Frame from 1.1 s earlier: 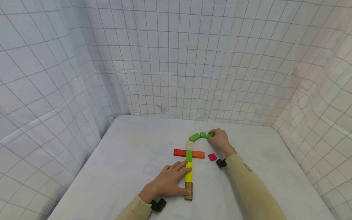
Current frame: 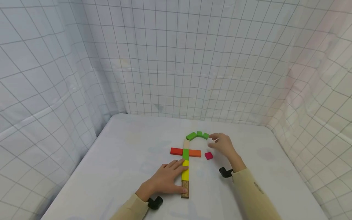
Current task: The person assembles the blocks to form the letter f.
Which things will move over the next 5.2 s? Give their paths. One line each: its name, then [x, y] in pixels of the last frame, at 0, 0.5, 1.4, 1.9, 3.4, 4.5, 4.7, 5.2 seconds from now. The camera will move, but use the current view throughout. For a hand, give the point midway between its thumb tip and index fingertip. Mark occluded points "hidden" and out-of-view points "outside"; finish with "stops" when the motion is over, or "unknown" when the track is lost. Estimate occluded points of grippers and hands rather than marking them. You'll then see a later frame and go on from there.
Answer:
small pink-red square block: [208, 156] [208, 156] [209, 155] [209, 155] [210, 150] [212, 142] stops
right hand: [203, 141] [201, 149] [200, 157] [201, 157] [202, 152] [205, 143] stops

